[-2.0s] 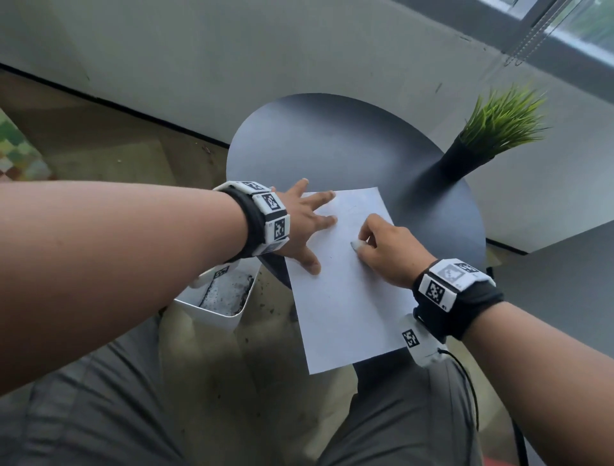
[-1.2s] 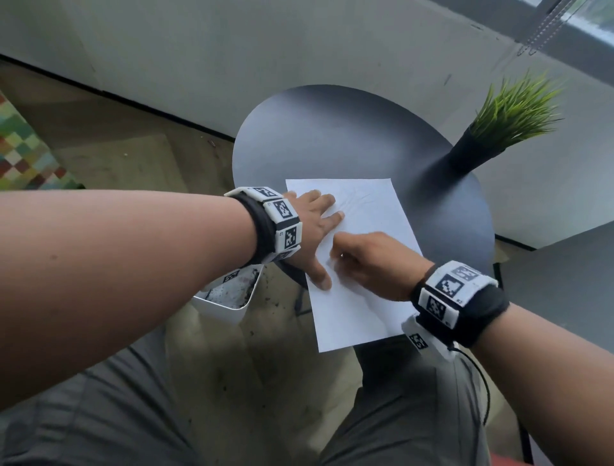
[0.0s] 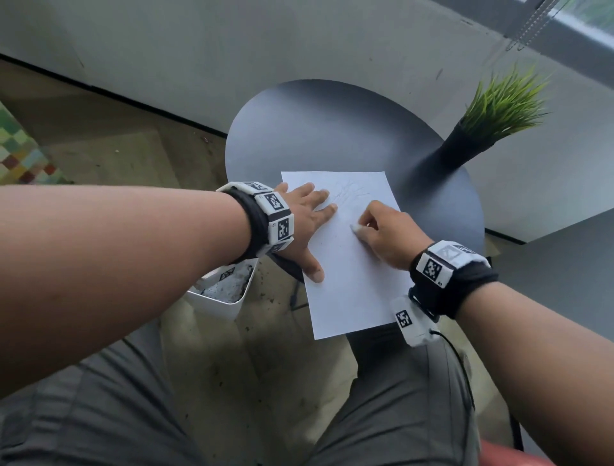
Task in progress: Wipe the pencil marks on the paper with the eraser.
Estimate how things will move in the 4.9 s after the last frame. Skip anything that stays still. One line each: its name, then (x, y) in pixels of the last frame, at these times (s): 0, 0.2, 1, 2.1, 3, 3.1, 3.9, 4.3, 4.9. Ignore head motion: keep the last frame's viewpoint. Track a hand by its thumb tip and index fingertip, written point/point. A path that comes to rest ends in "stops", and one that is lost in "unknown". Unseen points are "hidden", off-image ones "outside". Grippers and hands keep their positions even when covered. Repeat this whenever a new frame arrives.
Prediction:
white sheet of paper: (353, 249) (354, 252) (357, 261) (360, 263) (360, 263) (360, 262) (358, 286) stops
small white eraser: (355, 229) (357, 230) (338, 228) (315, 256) (316, 233) (316, 256) (321, 253) (337, 238) (318, 248)
left hand: (326, 277)/(333, 199) (329, 261)/(309, 189) (329, 274)/(316, 197) (330, 277)/(324, 202) (330, 276)/(326, 202) (330, 277)/(325, 202) (327, 281)/(326, 209) (328, 283)/(330, 211) (328, 283)/(329, 213)
right hand: (355, 226)/(363, 228) (359, 228)/(367, 231) (342, 227)/(347, 227) (324, 252)/(325, 251) (322, 232)/(323, 227) (320, 251)/(319, 247) (325, 252)/(327, 248) (338, 234)/(341, 232) (325, 246)/(325, 243)

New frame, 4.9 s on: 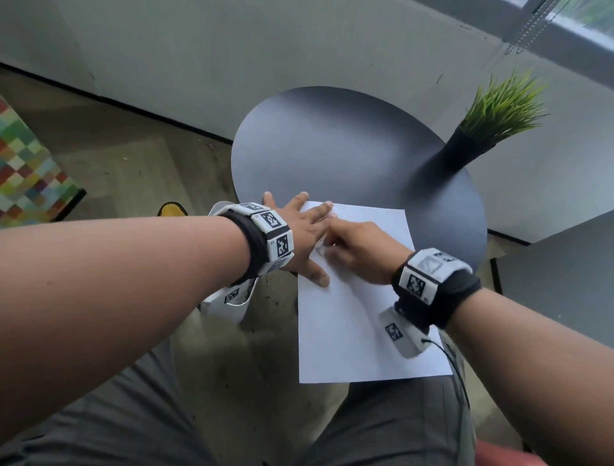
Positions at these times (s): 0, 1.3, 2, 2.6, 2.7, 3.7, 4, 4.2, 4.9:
small white eraser: (322, 250) (356, 238) (375, 222) (348, 216) (330, 231) (336, 236) (341, 229) (339, 236) (347, 245)
left hand: (332, 284)/(332, 216) (333, 284)/(343, 218) (345, 283)/(340, 224) (324, 262)/(342, 202) (323, 265)/(342, 203) (321, 267)/(338, 203) (320, 264)/(339, 201) (318, 267)/(339, 202) (314, 268)/(337, 200)
right hand: (329, 248)/(328, 244) (361, 237)/(366, 236) (378, 220)/(382, 222) (351, 214)/(354, 213) (335, 230)/(335, 226) (341, 235)/(344, 234) (344, 228)/(347, 226) (342, 238)/(343, 234) (351, 245)/(354, 242)

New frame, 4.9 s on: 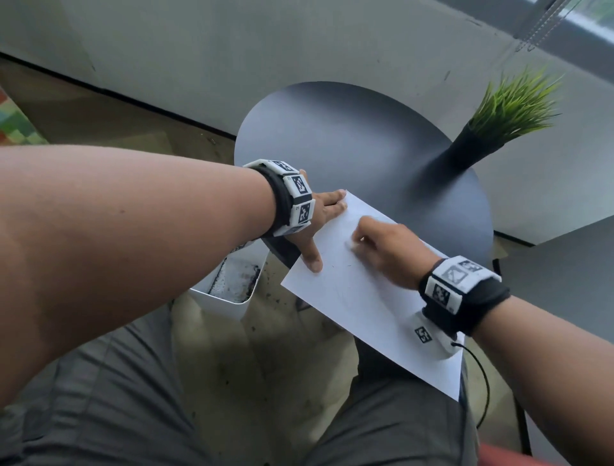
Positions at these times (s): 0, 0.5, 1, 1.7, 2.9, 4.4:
white sheet of paper: (376, 286) (377, 286) (376, 286) (374, 289) (378, 276) (395, 242)
small white eraser: (352, 245) (327, 261) (349, 219) (360, 229) (333, 224) (345, 225)
left hand: (318, 268)/(342, 198) (317, 267)/(342, 197) (318, 267)/(342, 198) (319, 264)/(349, 199) (336, 263)/(343, 202) (324, 250)/(334, 203)
right hand: (356, 245)/(359, 243) (333, 258)/(335, 255) (353, 219)/(359, 216) (361, 230)/(367, 228) (335, 223)/(341, 221) (346, 223)/(351, 222)

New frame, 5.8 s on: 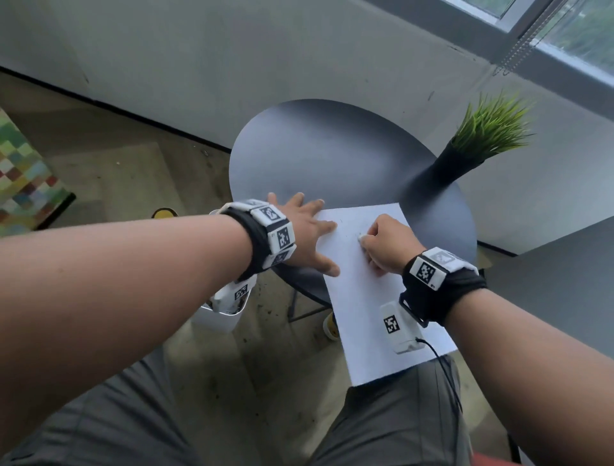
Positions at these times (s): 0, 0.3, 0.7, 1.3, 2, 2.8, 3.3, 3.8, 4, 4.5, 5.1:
white sheet of paper: (380, 286) (372, 296) (369, 296) (369, 297) (369, 295) (369, 295) (369, 295) (370, 295) (369, 294) (368, 289) (371, 282)
small white eraser: (362, 238) (350, 233) (351, 229) (335, 241) (333, 252) (348, 232) (318, 262) (355, 239) (327, 272) (340, 252) (346, 262)
left hand: (339, 271)/(334, 223) (330, 281)/(337, 218) stops
right hand: (365, 238)/(369, 249) (350, 230)/(356, 231) (353, 228)/(359, 229) (338, 239)/(342, 237) (338, 250)/(342, 249) (352, 232)/(357, 231) (322, 264)/(324, 259) (356, 239)/(364, 241) (329, 269)/(334, 267) (344, 248)/(352, 245) (354, 261)/(356, 258)

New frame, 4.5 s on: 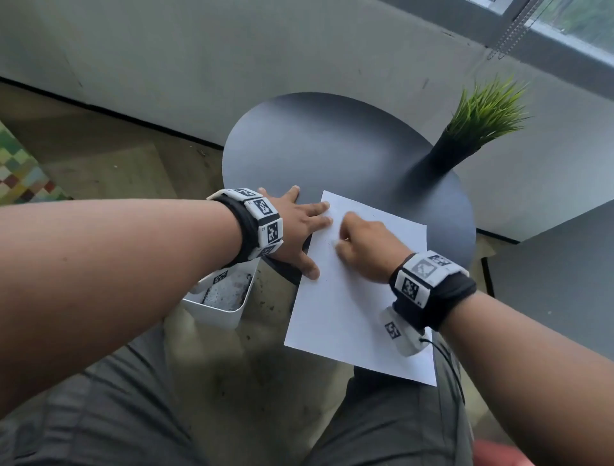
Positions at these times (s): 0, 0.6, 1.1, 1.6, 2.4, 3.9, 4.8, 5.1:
white sheet of paper: (366, 281) (369, 273) (368, 270) (369, 269) (370, 272) (366, 272) (369, 268) (369, 265)
small white eraser: (337, 244) (343, 254) (346, 253) (336, 286) (333, 242) (374, 223) (322, 274) (344, 266)
right hand: (340, 240)/(348, 237) (350, 253)/(353, 250) (351, 252)/(358, 253) (348, 290)/(344, 286) (337, 242)/(338, 238) (377, 222)/(381, 223) (328, 270)/(330, 270) (348, 264)/(353, 263)

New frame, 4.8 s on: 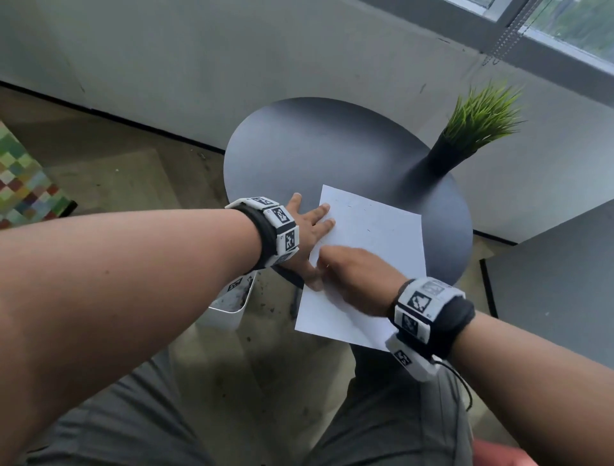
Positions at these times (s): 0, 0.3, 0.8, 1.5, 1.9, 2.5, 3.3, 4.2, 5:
white sheet of paper: (367, 268) (367, 266) (368, 262) (367, 257) (366, 240) (370, 236) (365, 245) (351, 296) (354, 287)
small white eraser: (321, 275) (343, 267) (350, 268) (344, 278) (371, 249) (354, 259) (388, 253) (379, 244) (336, 273)
left hand: (324, 287)/(332, 216) (323, 287)/(334, 217) (324, 286)/(340, 220) (326, 289)/(343, 225) (334, 273)/(347, 223) (331, 291)/(346, 225) (338, 282)/(338, 233) (325, 291)/(348, 228) (332, 291)/(355, 221)
right hand: (328, 271)/(329, 271) (347, 264)/(352, 264) (350, 266)/(353, 264) (348, 274)/(349, 271) (372, 247)/(379, 250) (353, 259)/(360, 257) (392, 254)/(398, 255) (378, 241)/(384, 241) (345, 271)/(344, 270)

